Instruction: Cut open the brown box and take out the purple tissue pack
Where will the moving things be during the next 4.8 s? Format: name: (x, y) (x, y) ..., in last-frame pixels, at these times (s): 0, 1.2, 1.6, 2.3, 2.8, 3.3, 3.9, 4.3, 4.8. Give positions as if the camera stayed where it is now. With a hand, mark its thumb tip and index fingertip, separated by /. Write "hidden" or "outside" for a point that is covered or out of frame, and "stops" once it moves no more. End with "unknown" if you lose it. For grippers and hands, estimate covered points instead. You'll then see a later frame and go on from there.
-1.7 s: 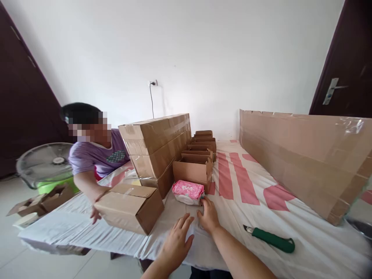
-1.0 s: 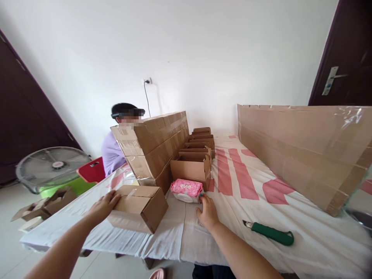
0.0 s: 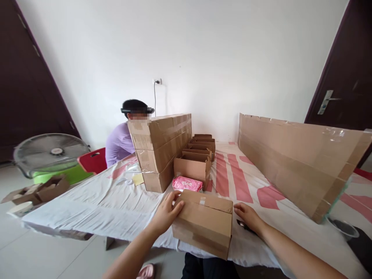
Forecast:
green utility knife: (244, 226) (200, 200) (198, 200) (211, 200) (196, 202) (231, 208) (253, 228) (251, 231) (251, 231)
right hand: (234, 208)/(233, 209) (202, 200)/(193, 195) (201, 201)/(194, 197) (215, 198)/(206, 196) (201, 201)/(199, 202) (237, 207)/(227, 206) (254, 229)/(248, 223) (235, 207)/(228, 204) (202, 200)/(194, 197)

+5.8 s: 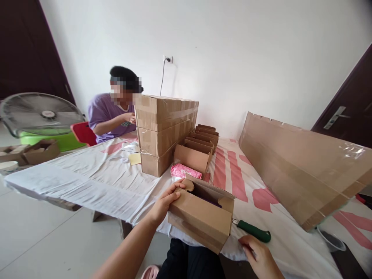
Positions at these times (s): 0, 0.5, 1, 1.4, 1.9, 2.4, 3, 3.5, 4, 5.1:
small brown cardboard box: (201, 215) (201, 213) (202, 213) (222, 215) (218, 215) (210, 225) (216, 235) (214, 232) (219, 234) (188, 197)
purple tissue pack: hidden hidden hidden hidden hidden (210, 228) (210, 228) (213, 242) hidden (245, 192)
left hand: (181, 192)/(185, 187) (180, 191)/(184, 187) (183, 192)/(186, 188) (180, 190)/(197, 191) (190, 205)/(194, 199) (183, 252)/(197, 198) (191, 254)/(201, 205) (190, 248)/(203, 202) (196, 248)/(208, 204) (158, 172)/(161, 172)
right hand: (245, 244)/(240, 243) (246, 240)/(240, 240) (224, 256)/(242, 211) (247, 223)/(245, 206) (236, 225)/(243, 204) (236, 251)/(231, 229) (231, 231)/(215, 231) (212, 240)/(205, 238) (206, 242)/(206, 237) (247, 201)/(252, 188)

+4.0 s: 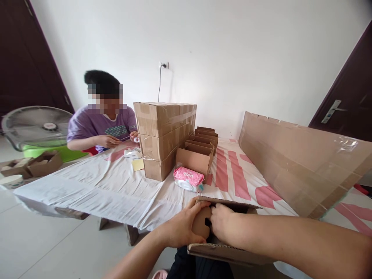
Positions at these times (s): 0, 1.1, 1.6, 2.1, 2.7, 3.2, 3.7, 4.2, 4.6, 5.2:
small brown cardboard box: (224, 232) (192, 199) (188, 198) (189, 191) (191, 181) (190, 173) (191, 170) stops
purple tissue pack: hidden (245, 189) (250, 191) (237, 215) (217, 225) (210, 228) (216, 214) (212, 180) (208, 180) (193, 195)
left hand: (202, 247)/(212, 204) (161, 176)/(164, 176) (194, 233)/(206, 222) (192, 212)/(196, 212) (191, 199)/(196, 199) (190, 189)/(193, 190) unknown
right hand: (212, 242)/(212, 237) (249, 199)/(253, 186) (259, 197)/(256, 185) (248, 214)/(242, 201) (228, 228)/(223, 219) (219, 230)/(217, 224) (223, 211)/(222, 210) (219, 177)/(218, 178) (215, 176)/(215, 178) (199, 196)/(202, 192)

